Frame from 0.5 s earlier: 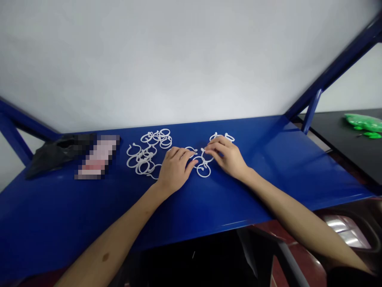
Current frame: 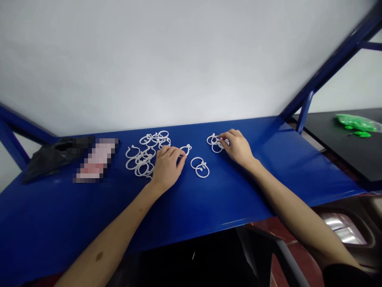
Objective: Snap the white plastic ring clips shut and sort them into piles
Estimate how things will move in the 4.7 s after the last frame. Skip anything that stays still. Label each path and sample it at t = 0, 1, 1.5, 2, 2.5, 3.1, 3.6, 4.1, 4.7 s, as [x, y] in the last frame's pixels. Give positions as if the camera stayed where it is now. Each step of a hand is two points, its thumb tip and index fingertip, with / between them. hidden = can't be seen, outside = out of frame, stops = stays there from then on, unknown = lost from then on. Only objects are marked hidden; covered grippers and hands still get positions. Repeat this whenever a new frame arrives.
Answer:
white plastic ring clip: [185, 151] [197, 158] [196, 163] [219, 137] [220, 136] [218, 134] [218, 134] [218, 134] hidden
white plastic ring clip: [202, 171] [202, 171] [202, 171] [202, 171] [202, 171] [196, 163] [196, 159] [196, 167] [222, 139]
left hand: [185, 155]/[185, 157] [193, 159]/[194, 160] [192, 164]/[195, 170] [199, 168]/[199, 159] [199, 169]/[199, 166] [186, 157]/[184, 163] [193, 159]/[192, 165] [193, 166]/[192, 174] [199, 174]/[201, 165]
right hand: [220, 139]/[218, 138] [201, 161]/[201, 156] [203, 170]/[201, 173] [220, 134]/[221, 137] [225, 131]/[225, 134] [198, 160]/[201, 157] [199, 161]/[200, 161] [203, 168]/[198, 174] [219, 138]/[218, 138]

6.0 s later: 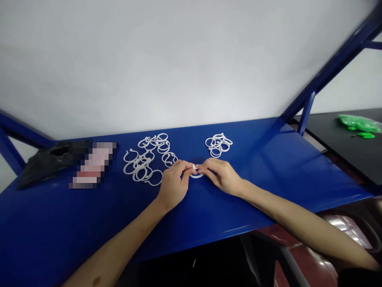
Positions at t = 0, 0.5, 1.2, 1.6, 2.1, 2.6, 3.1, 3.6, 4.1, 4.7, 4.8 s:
white plastic ring clip: [196, 171] [223, 139] [222, 138] hidden hidden hidden hidden hidden hidden hidden hidden
white plastic ring clip: [169, 158] [172, 158] [175, 158] [177, 157] [192, 162] [196, 164] [200, 153] [194, 161] [195, 162] [197, 171] [198, 167]
white plastic ring clip: [171, 162] hidden hidden hidden [188, 163] [185, 160] [182, 164] hidden hidden [178, 165] [178, 166]
left hand: [191, 167]/[194, 172] [178, 159]/[176, 151] [176, 161]/[178, 155] [175, 158]/[177, 152] [185, 161]/[189, 156] [178, 159]/[183, 154] [177, 160]/[182, 158] [195, 168]/[196, 164] [188, 159]/[190, 159] [190, 167]/[193, 172] [192, 165]/[193, 167]
right hand: [202, 171]/[199, 174] [226, 136]/[224, 135] [227, 134]/[226, 135] [214, 145]/[211, 145] [195, 167]/[192, 163] [198, 169]/[195, 169] [203, 156]/[202, 155] [199, 163]/[197, 157] [201, 162]/[196, 157] [202, 172]/[196, 174] [202, 167]/[195, 165]

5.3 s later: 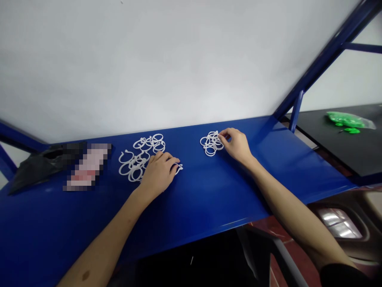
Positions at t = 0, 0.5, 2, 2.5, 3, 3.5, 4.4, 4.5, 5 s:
white plastic ring clip: [177, 168] [182, 165] [218, 147] [223, 150] stops
white plastic ring clip: [159, 147] [159, 147] hidden [163, 150] [165, 151] [181, 158] [191, 167] [191, 167] [197, 169]
white plastic ring clip: [159, 144] [159, 144] hidden hidden [163, 149] [179, 158] hidden hidden hidden
left hand: [176, 164]/[179, 162] [175, 161]/[174, 165] [178, 157]/[176, 150] [168, 157]/[168, 155] [167, 156]/[166, 158] [185, 163]/[181, 168] [188, 170]/[192, 168] [187, 170]/[192, 168] [183, 165]/[185, 164]
right hand: [220, 135]/[219, 137] [208, 143]/[207, 144] [214, 145]/[215, 147] [227, 146]/[229, 148] [224, 145]/[228, 148] [196, 159]/[197, 156] [196, 164]/[191, 162] [196, 163]/[191, 162] [197, 163]/[192, 165]

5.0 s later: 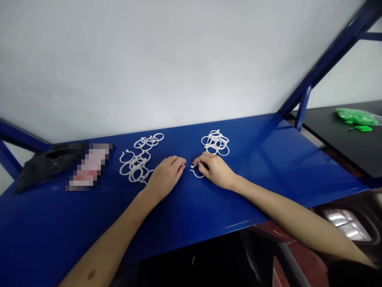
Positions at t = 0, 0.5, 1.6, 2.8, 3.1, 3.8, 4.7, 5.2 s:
white plastic ring clip: [198, 170] [190, 165] [191, 165] [229, 143] [229, 143] [229, 143] hidden hidden
white plastic ring clip: hidden hidden [178, 161] [180, 164] [185, 161] [189, 167] [220, 139] [221, 137]
left hand: [184, 165]/[186, 164] [186, 162]/[186, 161] [189, 166]/[190, 162] [184, 166]/[181, 161] [187, 165]/[181, 151] [186, 162]/[187, 162] [172, 156]/[171, 149] [159, 153]/[157, 147]
right hand: [198, 163]/[193, 165] [196, 164]/[189, 161] [198, 164]/[192, 164] [235, 138]/[234, 141] [217, 140]/[217, 141] [193, 168]/[189, 165] [219, 134]/[216, 134] [225, 132]/[224, 132]

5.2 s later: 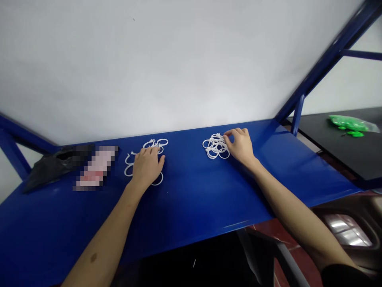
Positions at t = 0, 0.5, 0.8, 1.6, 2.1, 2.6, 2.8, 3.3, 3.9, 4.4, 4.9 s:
white plastic ring clip: hidden [164, 151] [189, 168] [194, 163] [194, 167] [194, 171] [204, 156] [226, 144] hidden hidden hidden
white plastic ring clip: [162, 142] [162, 142] [162, 142] [162, 142] [162, 142] [162, 142] [162, 142] [171, 153] [193, 166] [194, 166] [196, 169]
left hand: [163, 155]/[161, 150] [165, 152]/[167, 156] [186, 163]/[187, 168] [190, 162]/[188, 166] [191, 165]/[193, 169] [189, 168]/[191, 173] [188, 164]/[186, 155] [173, 160]/[174, 155] [191, 167]/[191, 163] [191, 166]/[193, 172] [190, 172]/[196, 178]
right hand: [225, 136]/[224, 136] [211, 147]/[209, 147] [195, 172]/[190, 169] [202, 165]/[192, 165] [198, 165]/[196, 165] [199, 169]/[195, 172] [207, 151]/[204, 151] [229, 136]/[227, 137] [197, 171]/[193, 167] [197, 170]/[193, 168] [200, 172]/[194, 175]

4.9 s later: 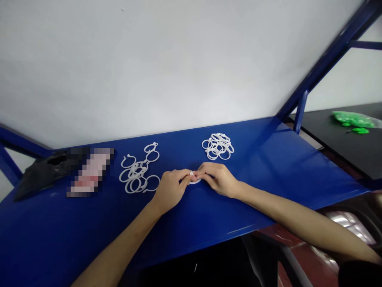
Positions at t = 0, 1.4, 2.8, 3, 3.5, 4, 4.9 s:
white plastic ring clip: [150, 148] [159, 154] [193, 172] [192, 172] [193, 172] [194, 167] [220, 137]
white plastic ring clip: [152, 156] [163, 160] [181, 173] [180, 173] [181, 174] [182, 175] [184, 172]
left hand: [190, 175]/[196, 181] [166, 162]/[168, 159] [186, 168]/[190, 166] [186, 167]/[190, 167] [194, 176]/[196, 162] [192, 169]/[196, 163] [191, 174]/[186, 158]
right hand: [200, 175]/[193, 178] [207, 156]/[204, 153] [195, 175]/[193, 167] [197, 174]/[194, 171] [197, 174]/[195, 170] [199, 167]/[196, 164] [217, 144]/[213, 141]

